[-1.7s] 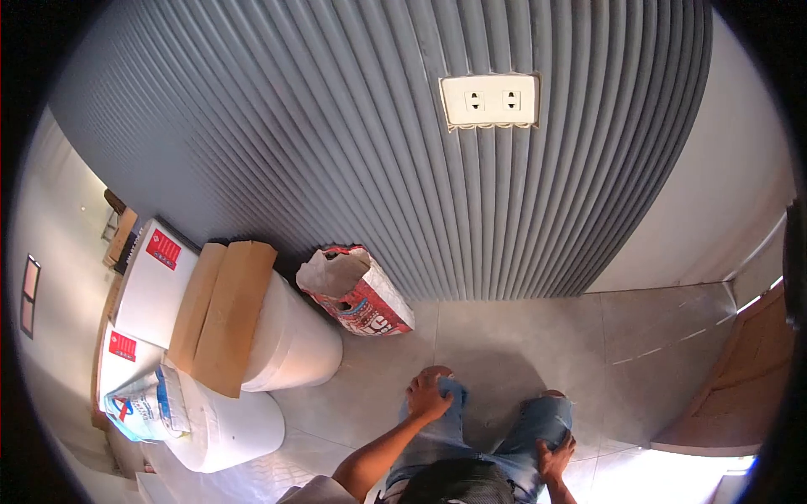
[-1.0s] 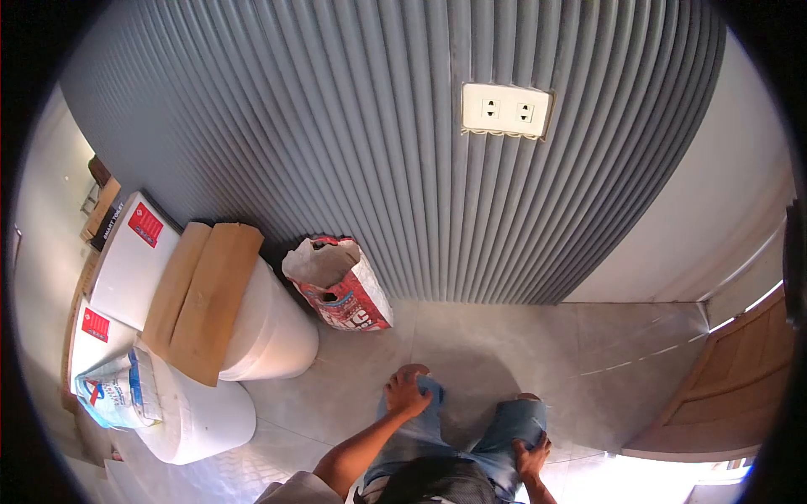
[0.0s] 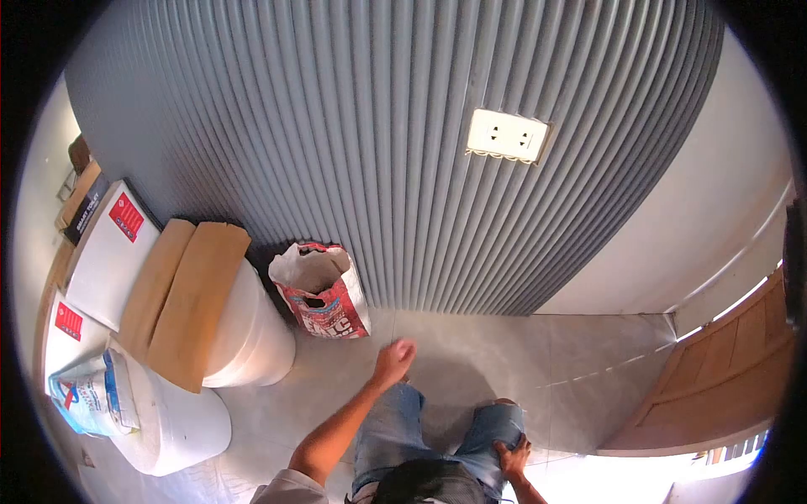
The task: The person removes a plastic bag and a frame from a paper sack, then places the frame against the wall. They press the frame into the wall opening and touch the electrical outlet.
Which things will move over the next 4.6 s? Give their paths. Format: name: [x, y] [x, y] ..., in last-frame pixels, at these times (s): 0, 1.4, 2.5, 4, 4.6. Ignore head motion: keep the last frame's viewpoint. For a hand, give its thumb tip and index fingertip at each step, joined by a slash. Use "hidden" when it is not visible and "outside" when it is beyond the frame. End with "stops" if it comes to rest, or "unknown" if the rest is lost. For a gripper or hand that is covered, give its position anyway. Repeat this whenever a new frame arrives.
left hand: [414, 350]/[411, 344] [456, 120]/[434, 71] stops
right hand: [495, 445]/[525, 435] [496, 445]/[524, 435] [499, 152]/[473, 111] [486, 161]/[475, 117] [484, 159]/[471, 114]

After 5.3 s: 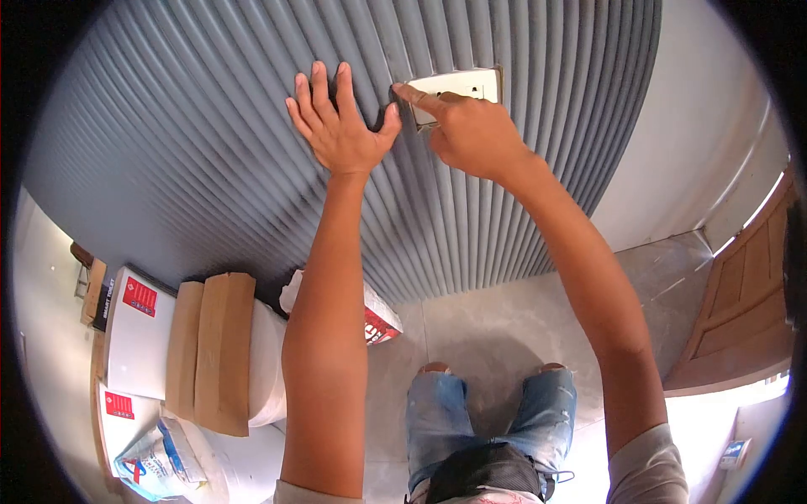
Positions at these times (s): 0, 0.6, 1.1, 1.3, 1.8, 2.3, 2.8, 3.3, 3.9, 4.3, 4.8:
right hand: [440, 129]/[405, 89] [439, 124]/[406, 92] [438, 125]/[406, 90] [438, 124]/[406, 89] [467, 108]/[453, 86] [548, 367]/[549, 354] [543, 394]/[553, 375] stops

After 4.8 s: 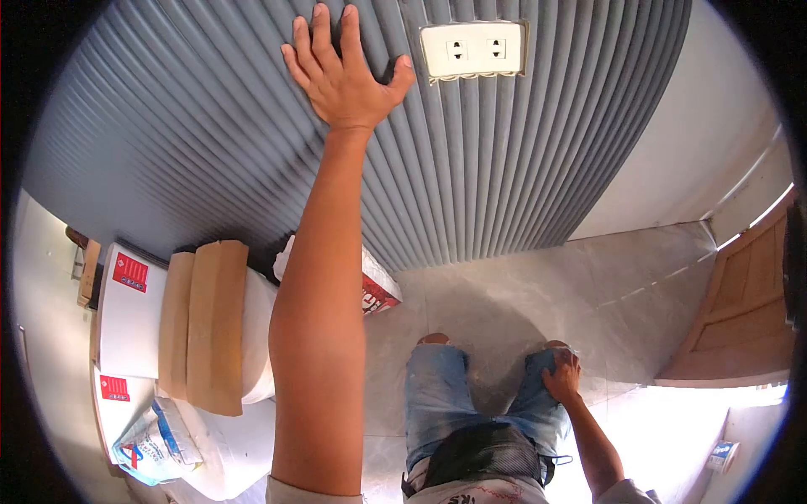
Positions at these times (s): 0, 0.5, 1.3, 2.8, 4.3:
left hand: [394, 60]/[349, 7] [401, 57]/[353, 9] [412, 58]/[356, 10] [407, 55]/[353, 7] [404, 58]/[352, 10]
right hand: [545, 373]/[557, 354] [513, 349]/[530, 316] [438, 110]/[436, 84] [502, 93]/[514, 117] [539, 93]/[526, 77]

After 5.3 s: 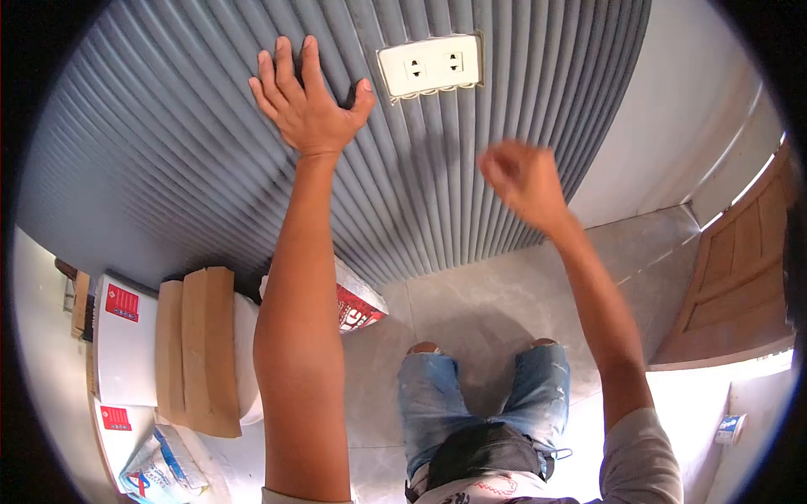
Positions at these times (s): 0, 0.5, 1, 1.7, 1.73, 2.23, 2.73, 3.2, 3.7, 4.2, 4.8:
right hand: [486, 164]/[492, 165] [536, 387]/[566, 365] [537, 384]/[567, 364] stops

